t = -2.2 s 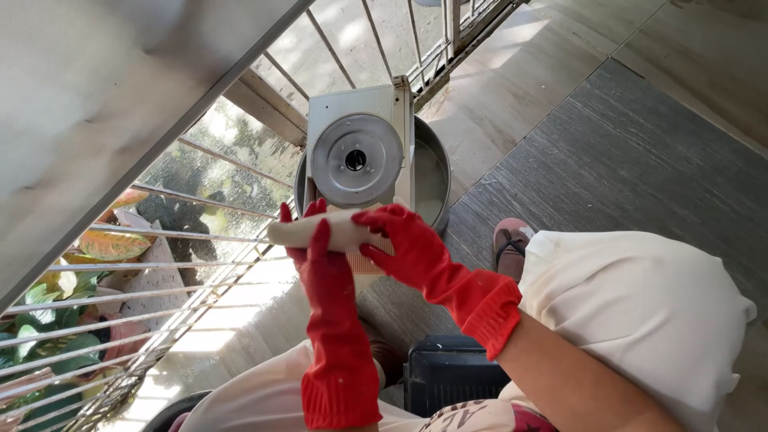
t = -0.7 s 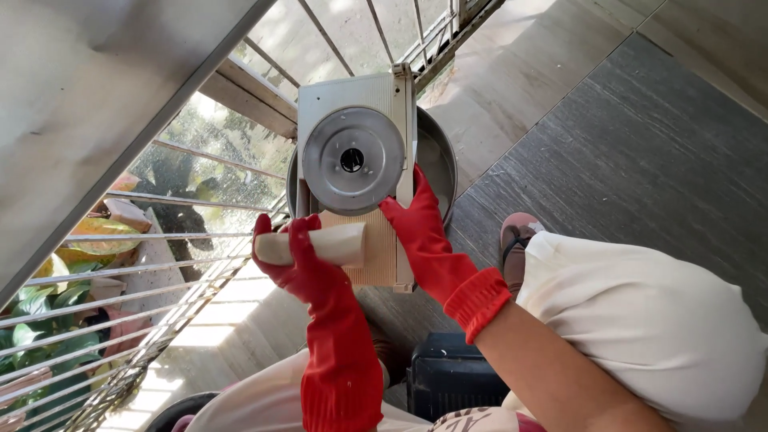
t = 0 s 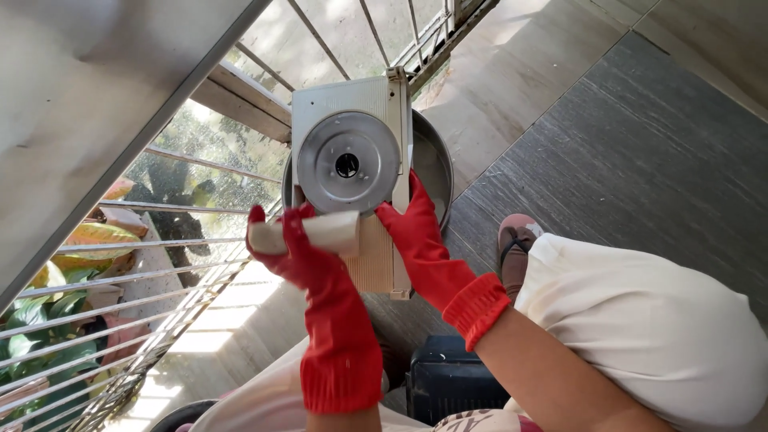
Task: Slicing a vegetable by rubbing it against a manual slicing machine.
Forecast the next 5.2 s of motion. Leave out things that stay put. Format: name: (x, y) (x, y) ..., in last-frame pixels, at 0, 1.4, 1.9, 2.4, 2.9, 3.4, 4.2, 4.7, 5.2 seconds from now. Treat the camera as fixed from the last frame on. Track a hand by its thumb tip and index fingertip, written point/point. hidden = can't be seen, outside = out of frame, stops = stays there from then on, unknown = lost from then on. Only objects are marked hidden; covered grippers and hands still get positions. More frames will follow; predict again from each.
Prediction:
peeled white radish: (306, 234) (312, 178) (308, 183) (314, 205) (340, 206) (311, 255) (310, 192) (317, 238) (312, 194)
left hand: (289, 210)/(253, 212) (296, 150)/(261, 152) (289, 157)/(255, 161) (299, 178)/(266, 180) (359, 197)/(325, 160) (312, 232)/(274, 234) (313, 161)/(285, 161) (321, 208)/(298, 204) (316, 165)/(292, 163)
right hand: (377, 201)/(405, 168) (382, 199)/(409, 167) (379, 196)/(406, 165) (381, 198)/(410, 166) (377, 214)/(370, 171) (363, 265)/(350, 249) (374, 191)/(407, 154) (369, 201)/(404, 164) (372, 191)/(406, 157)

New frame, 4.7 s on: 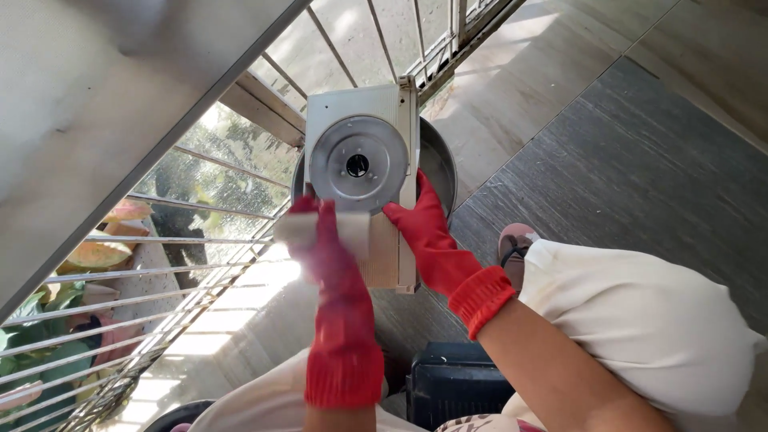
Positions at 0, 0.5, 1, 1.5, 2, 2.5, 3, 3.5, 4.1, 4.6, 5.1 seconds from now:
peeled white radish: (324, 232) (321, 189) (320, 169) (318, 179) (322, 200) (322, 219) (324, 236) (330, 157) (343, 221) (346, 198) (314, 240)
left hand: (330, 202)/(307, 198) (326, 161)/(303, 159) (322, 139)/(299, 140) (321, 150)/(300, 151) (324, 169)/(299, 171) (330, 190)/(304, 190) (331, 210)/(303, 211) (346, 136)/(309, 118) (352, 224)/(320, 185) (374, 186)/(335, 165) (309, 220)/(271, 207)
right hand: (376, 197)/(410, 165) (379, 188)/(411, 158) (381, 194)/(415, 165) (384, 194)/(416, 166) (382, 193)/(414, 164) (382, 195)/(413, 166) (384, 193)/(415, 164) (398, 185)/(425, 143) (378, 230)/(364, 207) (370, 241)/(365, 212) (360, 255)/(350, 227)

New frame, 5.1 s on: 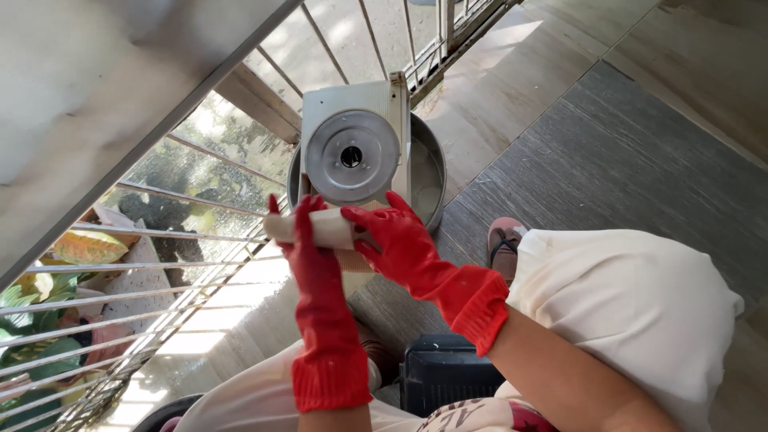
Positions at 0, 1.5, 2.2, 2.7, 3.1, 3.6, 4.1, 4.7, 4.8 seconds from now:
peeled white radish: (314, 228) (317, 222) (318, 188) (322, 206) (319, 214) (316, 186) (319, 161) (322, 166) (321, 196)
left hand: (310, 207)/(273, 197) (308, 201)/(261, 202) (304, 164)/(265, 169) (311, 185)/(268, 189) (309, 192)/(266, 193) (302, 162)/(264, 162) (308, 136)/(269, 138) (312, 142)/(274, 141) (309, 173)/(269, 173)
right hand: (358, 243)/(348, 217) (373, 180)/(404, 151) (378, 182)/(405, 156) (378, 182)/(405, 152) (377, 178)/(404, 153) stops

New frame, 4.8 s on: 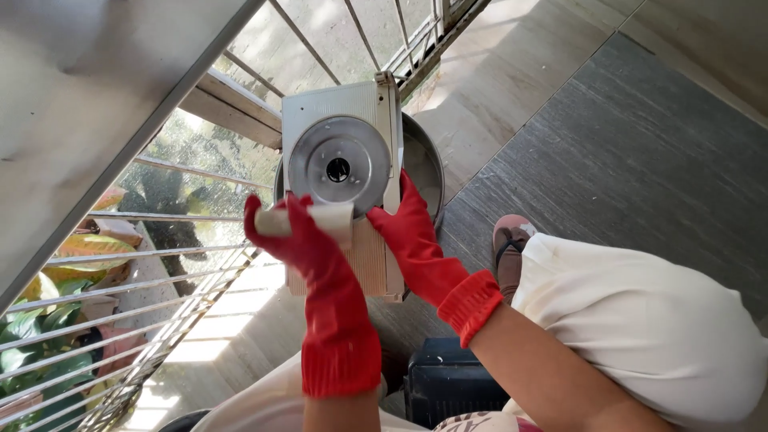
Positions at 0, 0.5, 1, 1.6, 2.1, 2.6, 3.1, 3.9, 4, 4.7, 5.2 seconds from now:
peeled white radish: (306, 222) (308, 183) (341, 225) (310, 244) (308, 218) (307, 242) (309, 253) (308, 187) (307, 193) (305, 243) (311, 219)
left hand: (291, 199)/(246, 202) (294, 157)/(254, 158) (365, 225)/(351, 205) (316, 216)/(287, 215) (307, 186)/(281, 190) (313, 210)/(284, 217) (312, 224)/(280, 231) (306, 159)/(283, 160) (307, 164)/(284, 165) (307, 215)/(279, 221) (315, 188)/(290, 190)
right hand: (369, 201)/(400, 170) (370, 209)/(397, 170) (372, 224)/(359, 194) (379, 222)/(398, 171) (359, 198)/(395, 163) (361, 199)/(392, 165) (367, 200)/(397, 168) stops

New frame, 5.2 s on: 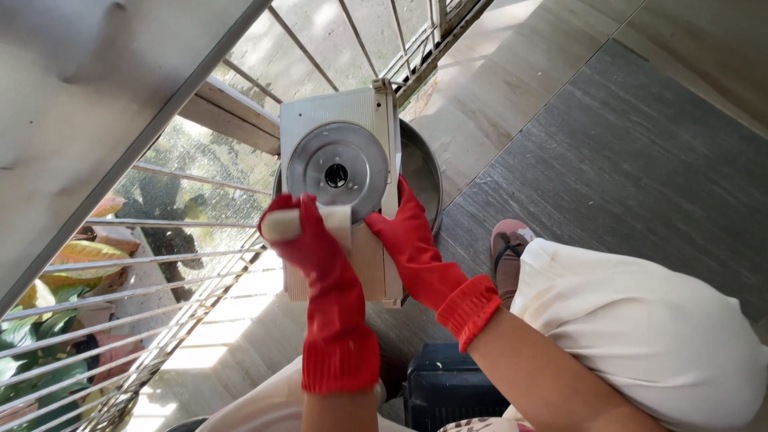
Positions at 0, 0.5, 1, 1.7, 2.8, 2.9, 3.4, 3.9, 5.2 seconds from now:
peeled white radish: (308, 226) (306, 200) (307, 190) (325, 244) (301, 218) (302, 253) (303, 231) (302, 207) (301, 252)
left hand: (313, 196)/(288, 198) (309, 173)/(284, 174) (309, 162)/(285, 161) (344, 251)/(312, 228) (269, 192)/(234, 191) (273, 229)/(231, 229) (273, 206)/(243, 203) (269, 181)/(246, 178) (270, 229)/(249, 228)
right hand: (367, 208)/(396, 174) (363, 208)/(394, 174) (365, 207)/(395, 174) (361, 249)/(358, 218) (357, 212)/(392, 173) stops

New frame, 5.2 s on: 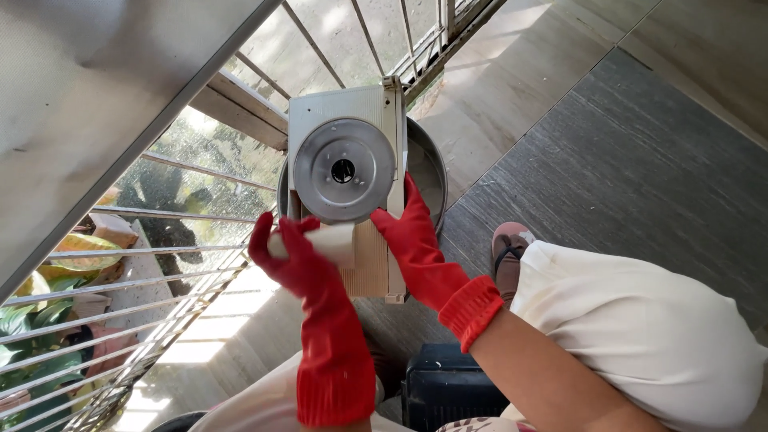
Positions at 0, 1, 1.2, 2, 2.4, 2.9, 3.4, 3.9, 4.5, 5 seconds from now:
peeled white radish: (313, 244) (314, 188) (318, 251) (354, 203) (323, 247) (320, 256) (322, 245) (323, 222) (321, 231) (323, 204)
left hand: (284, 220)/(263, 218) (284, 161)/(269, 160) (289, 223)/(272, 223) (372, 192)/(359, 173) (318, 233)/(282, 229) (306, 227)/(291, 230) (314, 216)/(302, 223) (312, 195)/(300, 202) (307, 205)/(300, 213) (312, 176)/(302, 186)
right hand: (374, 208)/(403, 171) (376, 205)/(405, 169) (375, 208)/(404, 172) (380, 215)/(368, 186) (372, 253)/(360, 237) (372, 205)/(406, 164) (369, 203)/(401, 164) (372, 204)/(402, 166) (371, 204)/(401, 164) (377, 200)/(406, 163)

